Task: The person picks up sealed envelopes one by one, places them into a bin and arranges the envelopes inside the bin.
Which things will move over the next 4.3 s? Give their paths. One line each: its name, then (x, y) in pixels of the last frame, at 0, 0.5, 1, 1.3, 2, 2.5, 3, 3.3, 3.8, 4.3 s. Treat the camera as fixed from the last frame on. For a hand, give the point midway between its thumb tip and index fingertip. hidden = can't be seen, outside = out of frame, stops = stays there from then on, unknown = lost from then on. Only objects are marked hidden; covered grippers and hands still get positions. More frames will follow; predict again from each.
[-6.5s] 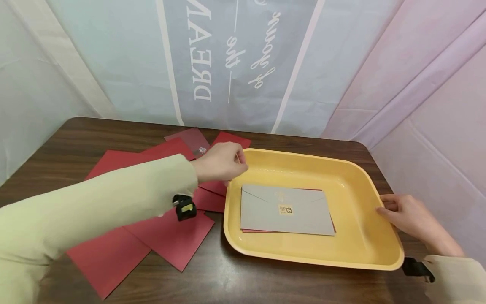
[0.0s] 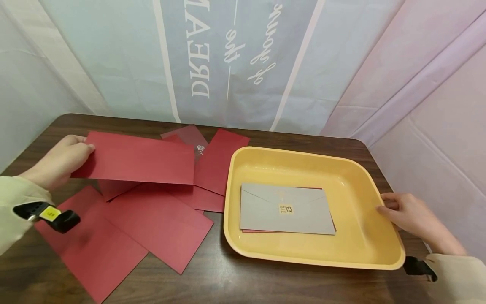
red envelope: (137, 158) (160, 162) (183, 167) (196, 168) (228, 176) (256, 183) (277, 194) (283, 198) (286, 200) (287, 202)

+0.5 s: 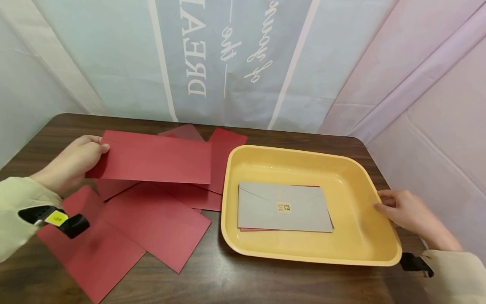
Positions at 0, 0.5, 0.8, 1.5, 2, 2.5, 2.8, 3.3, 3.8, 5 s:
red envelope: (157, 162) (180, 166) (193, 167) (225, 175) (253, 181) (274, 192) (281, 196) (283, 198) (284, 200) (283, 206)

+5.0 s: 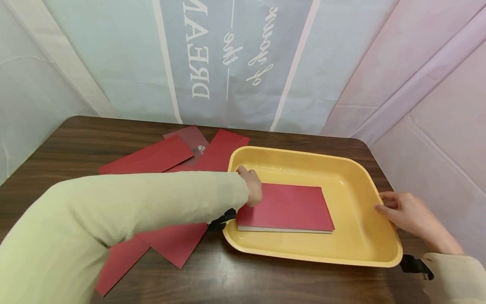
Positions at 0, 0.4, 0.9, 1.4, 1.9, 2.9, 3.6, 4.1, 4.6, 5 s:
left hand: (255, 192) (258, 190) (255, 171) (206, 164) (192, 170) (143, 169) (123, 173) (124, 177) (122, 170) (123, 168)

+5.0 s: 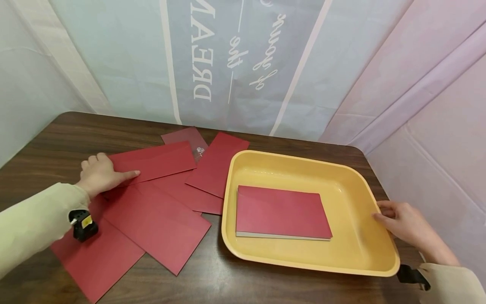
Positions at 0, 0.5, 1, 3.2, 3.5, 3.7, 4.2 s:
red envelope: (148, 165) (149, 168) (150, 169) hidden (164, 152) (174, 155) (200, 166)

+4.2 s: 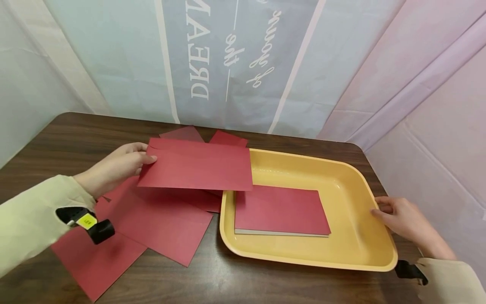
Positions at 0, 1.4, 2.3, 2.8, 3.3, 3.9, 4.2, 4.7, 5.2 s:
red envelope: (197, 165) (255, 193) (280, 197) (284, 202) (284, 205) (283, 209) stops
left hand: (157, 155) (220, 178) (251, 177) (256, 180) (254, 186) (254, 192) (254, 193) (253, 192) (253, 181)

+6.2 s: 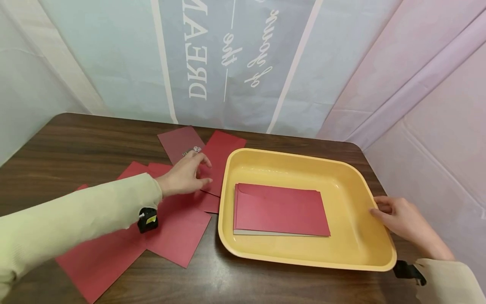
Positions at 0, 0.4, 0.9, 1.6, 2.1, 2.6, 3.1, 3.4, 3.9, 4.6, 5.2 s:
red envelope: (215, 161) (215, 162) (213, 162) (195, 166) (186, 170) (185, 171) (180, 172) (175, 173) stops
left hand: (212, 175) (216, 168) (225, 160) (199, 166) (188, 166) (182, 168) (174, 174) (174, 178) (156, 157) (149, 163) (147, 161)

